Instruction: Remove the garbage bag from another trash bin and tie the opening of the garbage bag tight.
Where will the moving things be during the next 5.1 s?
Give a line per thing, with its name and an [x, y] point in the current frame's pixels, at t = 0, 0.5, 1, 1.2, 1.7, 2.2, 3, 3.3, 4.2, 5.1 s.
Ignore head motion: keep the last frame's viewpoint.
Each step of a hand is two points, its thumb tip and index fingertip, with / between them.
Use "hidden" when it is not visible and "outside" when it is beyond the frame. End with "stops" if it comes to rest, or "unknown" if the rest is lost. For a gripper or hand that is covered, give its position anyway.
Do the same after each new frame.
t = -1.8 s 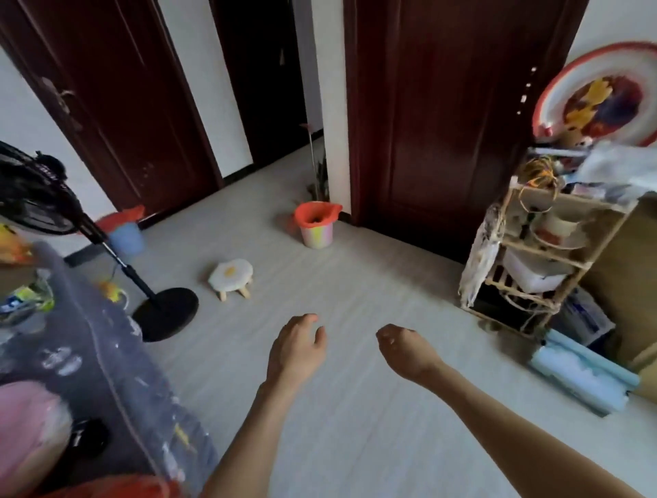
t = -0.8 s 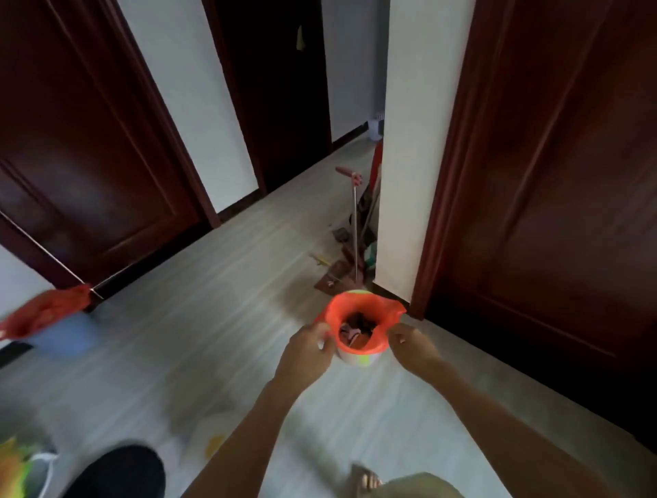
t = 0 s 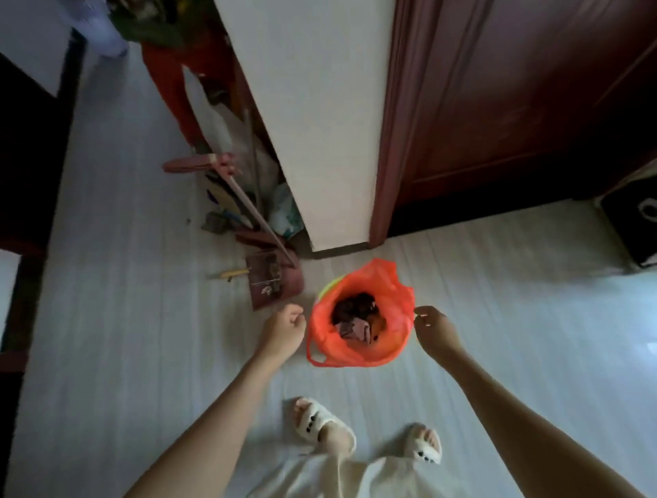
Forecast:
red plastic garbage bag: [361, 316] [361, 316] [360, 325] [354, 335] [359, 351] [364, 356] [360, 362] [360, 372] [373, 356] outside
left hand: [300, 318]/[301, 311] [325, 309]/[307, 302] [321, 304]/[312, 299] [327, 326]/[315, 326] [336, 351]/[334, 342] [328, 364]/[332, 364] [340, 370]/[339, 368] [345, 378]/[346, 376] [323, 341]/[318, 334] [578, 494]/[551, 423]
right hand: [420, 323]/[414, 313] [399, 315]/[423, 300] [406, 307]/[408, 305] [407, 329]/[406, 322] [380, 388]/[378, 367] [385, 359]/[392, 333] [366, 387]/[368, 377] [358, 377]/[350, 350] [399, 325]/[396, 332] [577, 491]/[577, 491]

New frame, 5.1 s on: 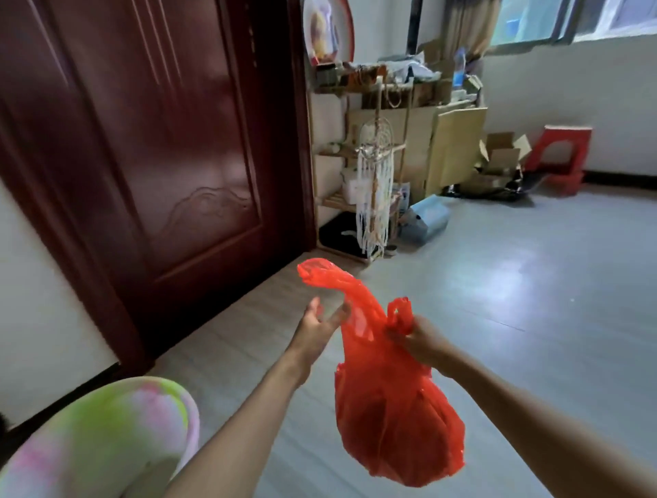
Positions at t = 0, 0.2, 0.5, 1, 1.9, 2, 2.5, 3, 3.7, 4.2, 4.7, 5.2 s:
red plastic garbage bag: [393, 400] [423, 418] [436, 420] [454, 458] [437, 415] [435, 419] [445, 420] [447, 429] [443, 454] [444, 469] [438, 472] [434, 473]
left hand: [359, 300]/[322, 295] [403, 316]/[390, 309] [364, 332]/[360, 338] [418, 439]/[394, 388] [391, 384]/[384, 384] [393, 384]/[388, 380] [400, 380]/[407, 383] [400, 366]/[409, 382] [422, 418]/[424, 413] [417, 400]/[424, 402] [418, 409]/[425, 411] [415, 411]/[422, 414]
right hand: [393, 335]/[389, 331] [425, 368]/[423, 366] [506, 356]/[499, 363] [515, 489]/[510, 417] [513, 398]/[502, 386] [501, 426]/[500, 404] [545, 382]/[522, 381] [490, 406]/[494, 395] [499, 396]/[486, 399] [465, 421]/[457, 422] [461, 414]/[464, 419] [460, 423]/[456, 410]

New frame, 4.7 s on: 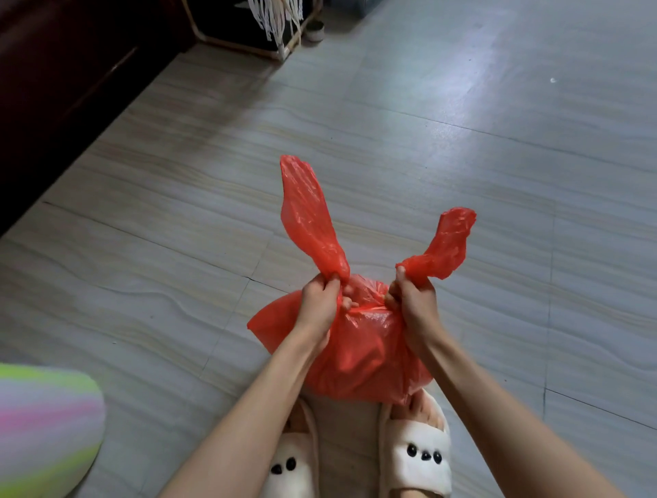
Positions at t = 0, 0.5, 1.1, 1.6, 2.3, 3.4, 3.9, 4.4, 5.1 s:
red plastic garbage bag: [364, 347] [360, 346] [356, 349] [352, 350] [356, 360] [349, 360] [330, 325] [338, 325] [337, 325]
left hand: [338, 273]/[347, 277] [336, 274]/[344, 280] [365, 296]/[366, 283] [334, 273]/[344, 280] [323, 276]/[346, 283] [322, 285]/[346, 295] [345, 306]/[346, 307] [316, 324]/[334, 313] [328, 325]/[329, 319]
right hand: [396, 268]/[400, 277] [394, 277]/[390, 265] [366, 276]/[361, 267] [348, 286]/[368, 294] [363, 274]/[349, 280] [374, 285]/[367, 281] [411, 282]/[391, 265] [348, 291]/[341, 282] [353, 313]/[351, 302]

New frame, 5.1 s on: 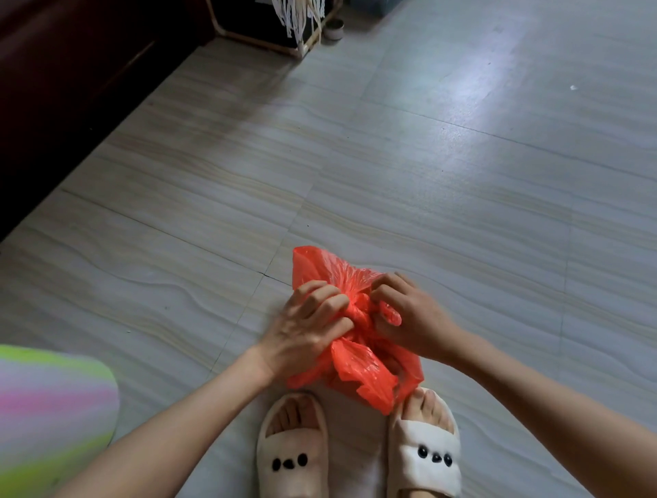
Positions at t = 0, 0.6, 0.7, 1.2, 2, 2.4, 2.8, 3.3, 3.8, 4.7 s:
red plastic garbage bag: [356, 323] [367, 336] [367, 331] [373, 333] [367, 319] [346, 307] [364, 316] [364, 315] [356, 351] [347, 335]
left hand: [348, 322]/[349, 317] [335, 328]/[334, 311] [337, 325]/[335, 306] [335, 334]/[333, 328] [322, 293]/[317, 306] [284, 302]/[281, 323] [324, 267]/[334, 268] [336, 277]/[337, 270] [340, 289]/[339, 269] [350, 303]/[361, 284]
right hand: [373, 312]/[371, 301] [377, 305]/[381, 308] [377, 297]/[376, 306] [392, 326]/[401, 309] [429, 284]/[431, 288] [446, 305]/[443, 299] [427, 301]/[417, 252] [394, 269]/[392, 275] [395, 295]/[402, 305] [400, 289]/[391, 282]

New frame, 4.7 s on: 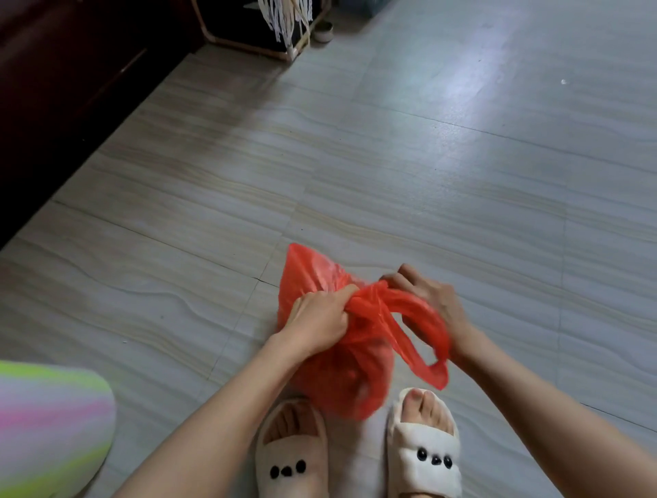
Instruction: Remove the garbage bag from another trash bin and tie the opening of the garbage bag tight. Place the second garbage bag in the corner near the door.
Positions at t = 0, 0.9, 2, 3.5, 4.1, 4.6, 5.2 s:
red plastic garbage bag: [341, 339] [327, 302] [335, 313] [410, 242] hidden hidden hidden
left hand: [344, 307]/[355, 287] [336, 335]/[349, 330] [346, 337]/[350, 331] [329, 254]/[365, 213] unknown
right hand: [393, 291]/[384, 284] [391, 282]/[368, 272] [373, 331]/[365, 325] [452, 236]/[468, 245] unknown

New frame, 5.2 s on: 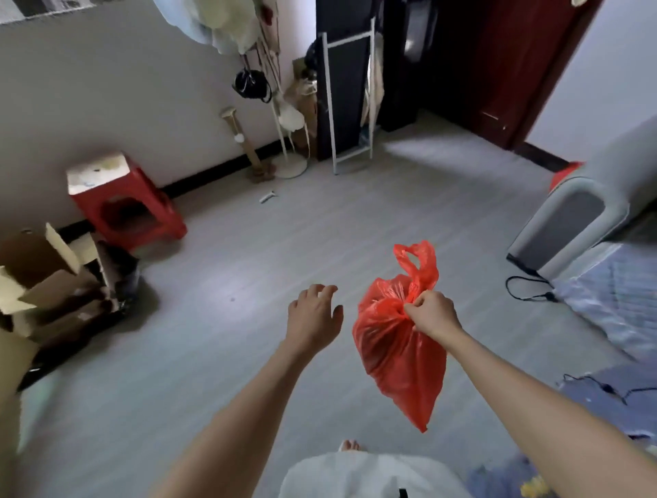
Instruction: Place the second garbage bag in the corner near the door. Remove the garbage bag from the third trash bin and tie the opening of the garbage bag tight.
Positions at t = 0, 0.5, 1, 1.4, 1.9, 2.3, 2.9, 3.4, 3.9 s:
red plastic garbage bag: [400, 344] [435, 176] [524, 89] [577, 62] [573, 113] [550, 154] [554, 145] [554, 145] hidden
left hand: [339, 305]/[334, 284] [385, 145]/[383, 139] [505, 73]/[507, 69] [553, 45]/[557, 38] [573, 82]/[586, 68] [564, 115]/[581, 101] [608, 66]/[613, 67] [647, 64]/outside [494, 137]/[498, 151]
right hand: [405, 306]/[411, 316] [448, 160]/[449, 165] [536, 84]/[535, 83] [587, 63]/[585, 61] [581, 113]/[579, 118] [553, 154]/[552, 157] [616, 87]/[613, 91] [640, 66]/[636, 74] [448, 135]/[455, 147]

